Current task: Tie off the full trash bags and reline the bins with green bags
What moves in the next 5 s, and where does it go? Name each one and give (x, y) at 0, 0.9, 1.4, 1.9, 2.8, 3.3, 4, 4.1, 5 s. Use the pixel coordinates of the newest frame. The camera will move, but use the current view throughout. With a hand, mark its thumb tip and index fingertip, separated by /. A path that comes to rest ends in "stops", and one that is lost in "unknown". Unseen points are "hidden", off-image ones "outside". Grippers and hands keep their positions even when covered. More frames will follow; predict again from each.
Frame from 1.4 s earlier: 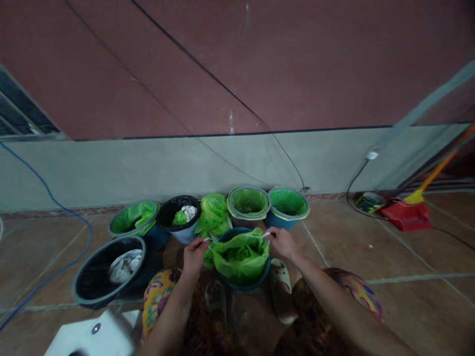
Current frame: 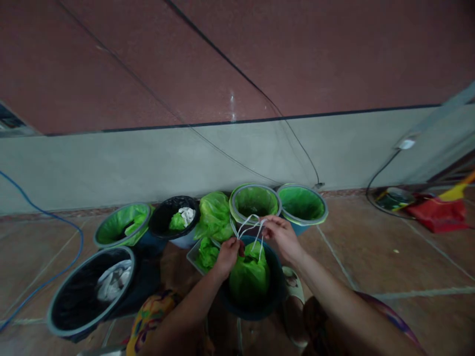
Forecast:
left hand: (242, 240)/(245, 248) (260, 264)/(262, 270) (248, 246)/(250, 253) (249, 259)/(255, 255) (248, 250)/(249, 253) (238, 253)/(242, 256) (241, 238)/(238, 248) (243, 238)/(240, 247) (253, 250)/(253, 252)
right hand: (260, 222)/(259, 222) (251, 228)/(248, 227) (255, 252)/(254, 257) (260, 249)/(249, 248) (253, 249)/(248, 253) (265, 241)/(259, 241) unknown

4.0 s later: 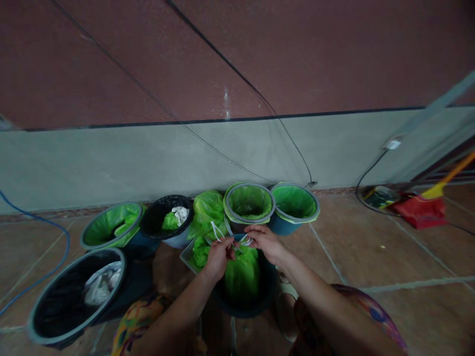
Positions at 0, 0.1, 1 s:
left hand: (235, 237)/(231, 247) (237, 237)/(233, 247) (247, 249)/(247, 251)

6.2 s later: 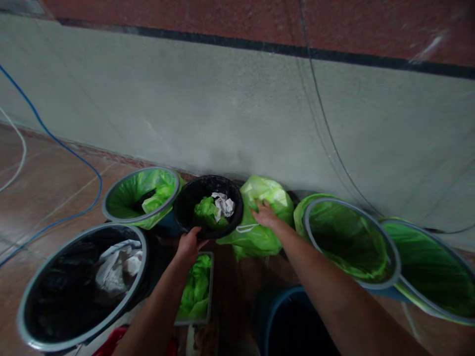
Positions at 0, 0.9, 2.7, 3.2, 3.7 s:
blue plastic bin: (293, 324) (293, 324) outside outside outside
left hand: (201, 227)/(199, 227) (148, 204)/(161, 209) unknown
right hand: (252, 208)/(257, 198) (224, 221)/(222, 232) outside outside (241, 304)/(239, 298)

